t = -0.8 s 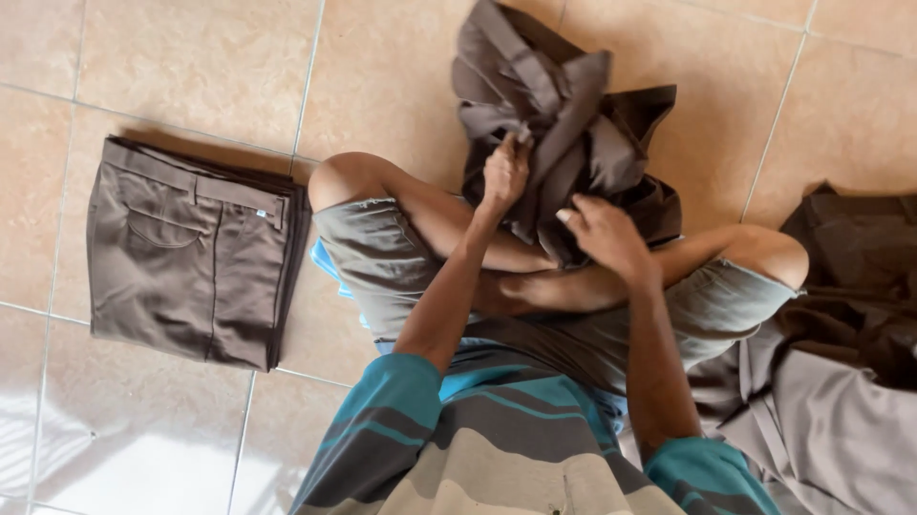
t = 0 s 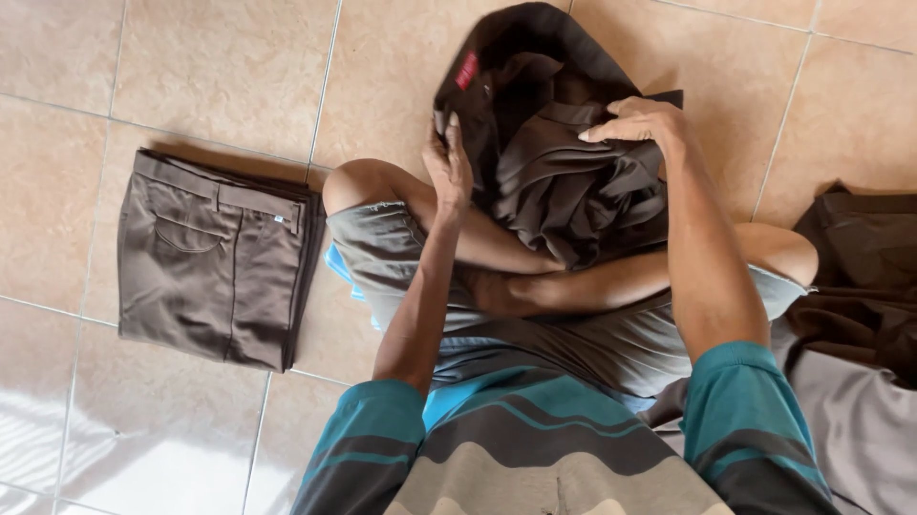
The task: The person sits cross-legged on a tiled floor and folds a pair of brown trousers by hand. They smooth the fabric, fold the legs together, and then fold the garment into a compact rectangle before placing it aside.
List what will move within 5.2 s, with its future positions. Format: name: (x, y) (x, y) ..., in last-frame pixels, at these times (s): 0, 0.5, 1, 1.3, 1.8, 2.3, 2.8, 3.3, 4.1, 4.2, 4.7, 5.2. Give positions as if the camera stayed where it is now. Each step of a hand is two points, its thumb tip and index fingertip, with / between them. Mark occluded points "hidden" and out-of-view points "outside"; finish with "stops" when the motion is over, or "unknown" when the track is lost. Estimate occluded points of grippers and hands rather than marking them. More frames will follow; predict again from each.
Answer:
loose dark brown trousers: (566, 150) (566, 146) (586, 151) (569, 154) (559, 160) (548, 165) (554, 165) (551, 162) (553, 162) (554, 163) (538, 130) (543, 115)
left hand: (451, 122)/(453, 109) (438, 79)/(449, 69) (585, 116)/(599, 95) (549, 124)/(563, 109) (519, 129)/(539, 150) (523, 118)/(541, 150) (521, 120)/(512, 152) (518, 121)/(504, 155) (524, 125)/(544, 109) (532, 134)/(548, 112) (375, 85)/(365, 95) (372, 96)/(369, 105)
right hand: (581, 139)/(613, 119) (596, 139)/(642, 125) (587, 147)/(591, 140) (572, 158)/(581, 141) (571, 141)/(556, 132) (559, 128)/(544, 124) (557, 125)/(570, 108) (556, 145)/(562, 120) (556, 132)/(573, 129) (553, 128)/(571, 124) (516, 224)/(553, 164) (596, 162)/(636, 108)

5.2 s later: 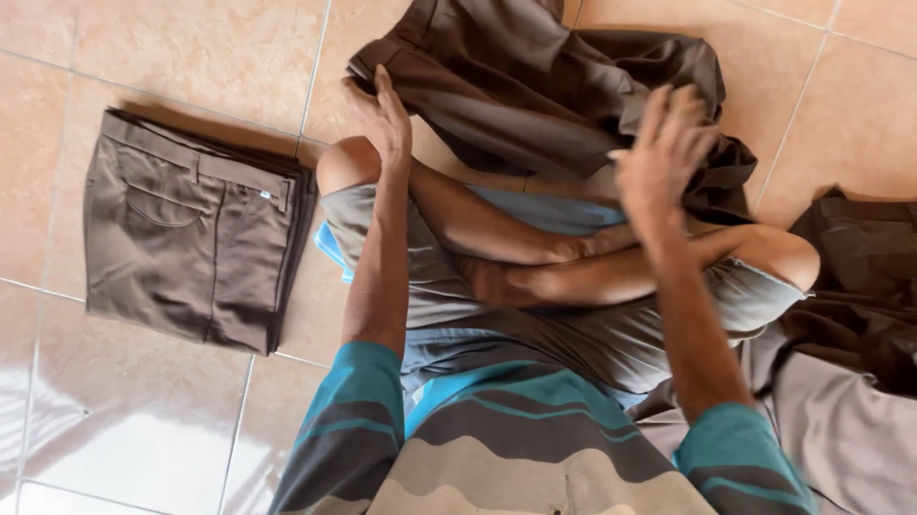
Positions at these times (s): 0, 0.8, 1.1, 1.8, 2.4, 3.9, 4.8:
loose dark brown trousers: (559, 100) (566, 90) (554, 80) (550, 72) (543, 55) (546, 90) (561, 99)
left hand: (377, 68)/(373, 77) (338, 65)/(332, 69) (326, 64)/(315, 65) (313, 67)/(315, 68) (305, 70)/(299, 75) (303, 77)/(289, 94) (297, 78)/(291, 85)
right hand: (608, 154)/(657, 100) (611, 151)/(652, 155) (666, 102)/(676, 129) (633, 130)/(639, 128) (715, 80)/(709, 59) (578, 123)/(570, 125) (506, 158)/(508, 162)

